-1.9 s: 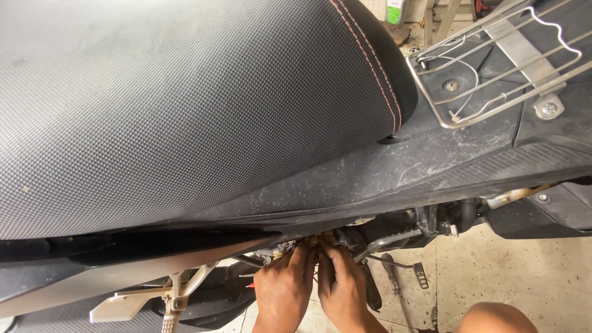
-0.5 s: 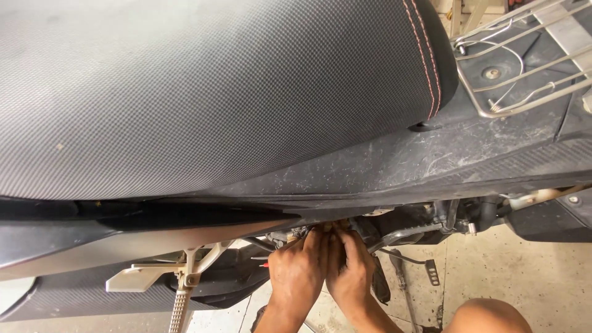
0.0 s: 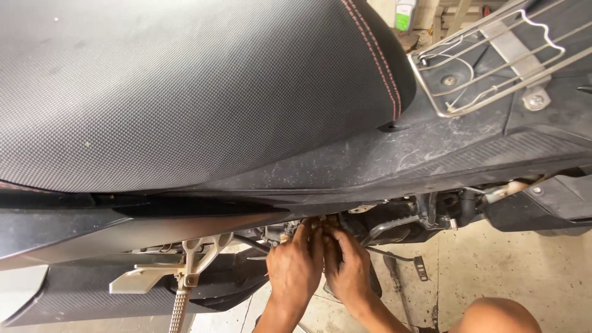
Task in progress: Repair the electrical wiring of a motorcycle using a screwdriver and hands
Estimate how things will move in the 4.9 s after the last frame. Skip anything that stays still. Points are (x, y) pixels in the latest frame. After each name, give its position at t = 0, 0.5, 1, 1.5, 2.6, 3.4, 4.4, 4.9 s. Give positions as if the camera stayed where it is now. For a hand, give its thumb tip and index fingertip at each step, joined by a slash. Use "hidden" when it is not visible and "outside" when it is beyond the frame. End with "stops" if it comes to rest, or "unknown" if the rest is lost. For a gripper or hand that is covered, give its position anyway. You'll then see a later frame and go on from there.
red multimeter test probe: hidden hidden hidden outside outside (305, 322) hidden hidden
black multimeter test probe: hidden hidden hidden (322, 322) outside outside (345, 273) hidden
left hand: (317, 233)/(311, 221) (317, 229)/(312, 236) (311, 234)/(302, 240) (284, 303)/(291, 299) outside/(298, 328) outside/(302, 322) (276, 286)/(276, 283) (277, 262)/(277, 253)
right hand: (328, 243)/(325, 231) (330, 246)/(328, 231) (334, 265)/(328, 256) outside/(314, 305) outside/(312, 329) (325, 325)/(308, 315) (331, 261)/(325, 245) (326, 244)/(315, 219)

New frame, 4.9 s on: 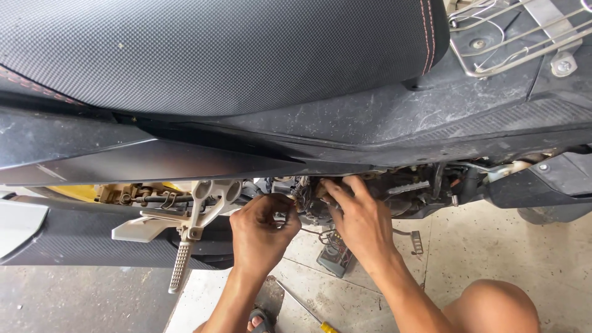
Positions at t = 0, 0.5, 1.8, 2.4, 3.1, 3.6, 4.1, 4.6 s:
red multimeter test probe: hidden (257, 219) (260, 209) (261, 218) (260, 224) (255, 222) (250, 227) (274, 258)
black multimeter test probe: hidden hidden (331, 236) (341, 232) (349, 213) (341, 219) (341, 225) hidden
left hand: (292, 213)/(293, 204) (315, 193)/(321, 192) (314, 204)/(323, 187) (315, 204)/(322, 182) (312, 206)/(316, 188) (312, 206)/(313, 187) (314, 213)/(304, 198) (308, 265)/(311, 266)
right hand: (336, 206)/(328, 180) (332, 209)/(327, 201) (322, 219)/(323, 203) (328, 211)/(328, 202) (330, 198)/(334, 190) (327, 201)/(325, 189) (329, 208)/(326, 204) (328, 254)/(333, 264)

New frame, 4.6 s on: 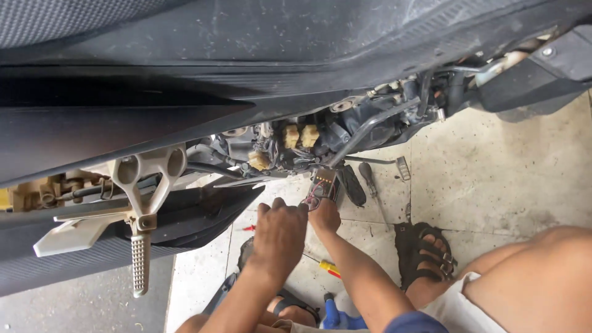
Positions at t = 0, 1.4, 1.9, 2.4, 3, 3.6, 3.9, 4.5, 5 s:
red multimeter test probe: (252, 228) (256, 173) (262, 161) (262, 161) (262, 157) (257, 152) stops
black multimeter test probe: hidden (314, 166) (309, 173) (313, 167) (315, 163) (303, 162) stops
left hand: (292, 225)/(296, 224) (257, 183)/(268, 175) (280, 176)/(274, 166) (278, 179)/(279, 170) (279, 170)/(286, 168) (264, 167)/(282, 167) (266, 167)/(284, 165) (264, 167)/(257, 157) (263, 170)/(251, 148)
right hand: (314, 202)/(321, 210) (305, 171)/(300, 170) (303, 159)/(305, 160) (305, 146)/(310, 162) (308, 144)/(315, 163) (295, 138)/(301, 154) (296, 135)/(303, 155) (295, 134)/(302, 151) (294, 134)/(299, 148)

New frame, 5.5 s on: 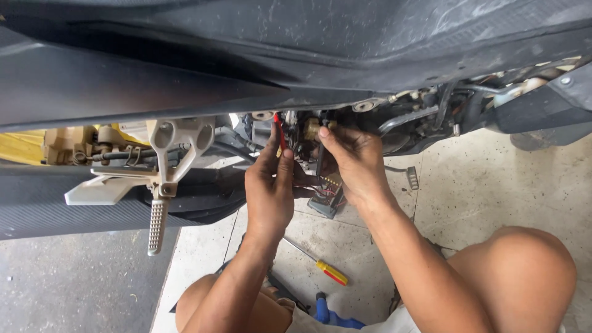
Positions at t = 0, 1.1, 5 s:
black multimeter test probe: (320, 155) (320, 144) (321, 135)
left hand: (281, 152)/(272, 130) (315, 179)/(308, 161) (318, 171)/(309, 154)

